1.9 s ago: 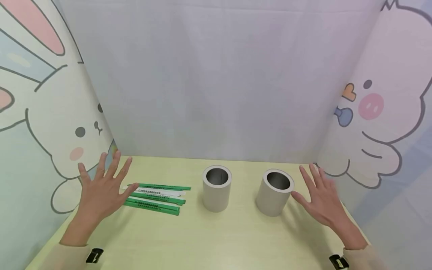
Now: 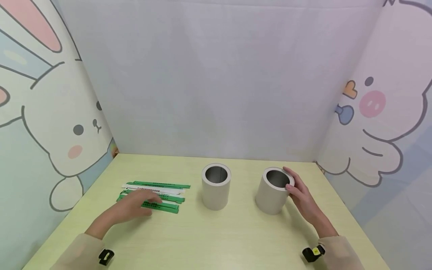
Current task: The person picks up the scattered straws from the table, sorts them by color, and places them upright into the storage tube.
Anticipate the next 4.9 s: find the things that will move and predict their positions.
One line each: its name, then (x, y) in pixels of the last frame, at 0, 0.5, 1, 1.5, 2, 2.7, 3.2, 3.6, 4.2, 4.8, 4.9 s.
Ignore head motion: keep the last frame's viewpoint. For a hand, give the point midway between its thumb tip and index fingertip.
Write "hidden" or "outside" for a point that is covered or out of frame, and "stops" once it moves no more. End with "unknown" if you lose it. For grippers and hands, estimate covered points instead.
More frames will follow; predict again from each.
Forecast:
green wrapped straw: (151, 207) (151, 208) (153, 212) (156, 210) (166, 199) (191, 183) (228, 164) (247, 153) (264, 147) (265, 154) (265, 156)
left hand: (155, 211) (153, 211) (154, 212) (157, 210) (170, 199) (194, 176) (229, 156) (248, 144) (265, 136) (266, 145) (265, 147)

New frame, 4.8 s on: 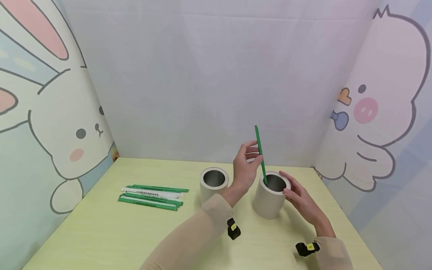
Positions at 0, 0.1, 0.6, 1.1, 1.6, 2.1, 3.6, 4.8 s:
green wrapped straw: (262, 158) (262, 160) (264, 171) stops
green wrapped straw: (148, 204) (148, 204) (148, 204) (148, 204) (148, 204) (148, 205) (153, 207) (175, 186)
left hand: (262, 149) (262, 151) (258, 156) (210, 156) (166, 199) (153, 206) (154, 209) (177, 181)

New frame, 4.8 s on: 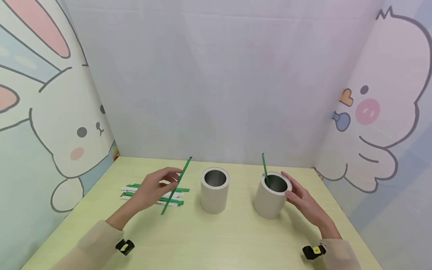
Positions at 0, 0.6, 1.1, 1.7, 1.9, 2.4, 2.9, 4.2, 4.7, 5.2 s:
green wrapped straw: (176, 186) (208, 171) (233, 157) (263, 155) (264, 161) (263, 176) stops
green wrapped straw: (180, 190) (180, 190) (180, 190) (180, 190) (180, 190) (180, 190) (180, 190) (163, 188) (163, 181) (174, 164)
left hand: (178, 180) (207, 163) (231, 148) (262, 146) (264, 152) (258, 156) (198, 164) (159, 187) (160, 183) (171, 167)

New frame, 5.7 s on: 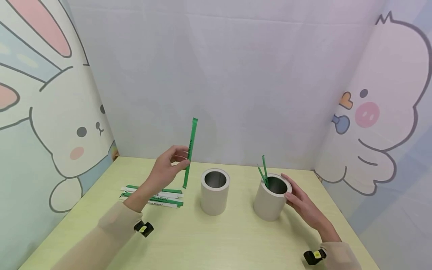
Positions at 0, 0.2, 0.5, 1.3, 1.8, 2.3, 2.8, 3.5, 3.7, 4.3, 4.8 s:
green wrapped straw: (190, 153) (195, 149) (214, 150) (256, 155) (261, 159) (263, 176) stops
green wrapped straw: (167, 191) (167, 191) (167, 191) (167, 191) (167, 191) (167, 191) (167, 191) (167, 191) (167, 191) (156, 189) (158, 185)
left hand: (189, 158) (194, 155) (213, 156) (259, 158) (263, 162) (258, 156) (210, 149) (162, 181) (158, 184) (154, 191) (157, 188)

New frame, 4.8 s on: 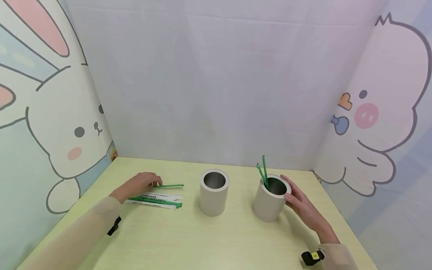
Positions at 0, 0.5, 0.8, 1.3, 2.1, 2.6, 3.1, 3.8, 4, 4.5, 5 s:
green wrapped straw: (157, 186) (165, 172) (173, 168) (195, 165) (249, 161) (257, 160) (257, 169) (264, 176) stops
left hand: (156, 188) (165, 174) (172, 168) (194, 164) (250, 160) (257, 159) (260, 167) (215, 160) (196, 171) (159, 197) (152, 203)

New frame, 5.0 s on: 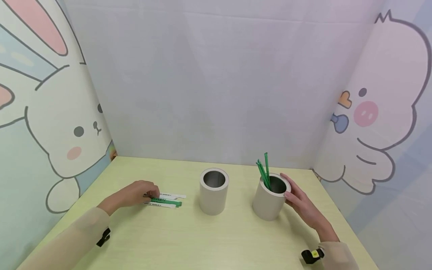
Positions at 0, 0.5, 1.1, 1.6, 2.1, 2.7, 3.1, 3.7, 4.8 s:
green wrapped straw: (154, 200) (153, 200) (159, 190) (174, 187) (191, 182) (244, 165) (256, 159) (263, 173) (264, 174)
left hand: (152, 202) (152, 202) (159, 194) (173, 189) (190, 181) (245, 165) (257, 158) (262, 171) (177, 183)

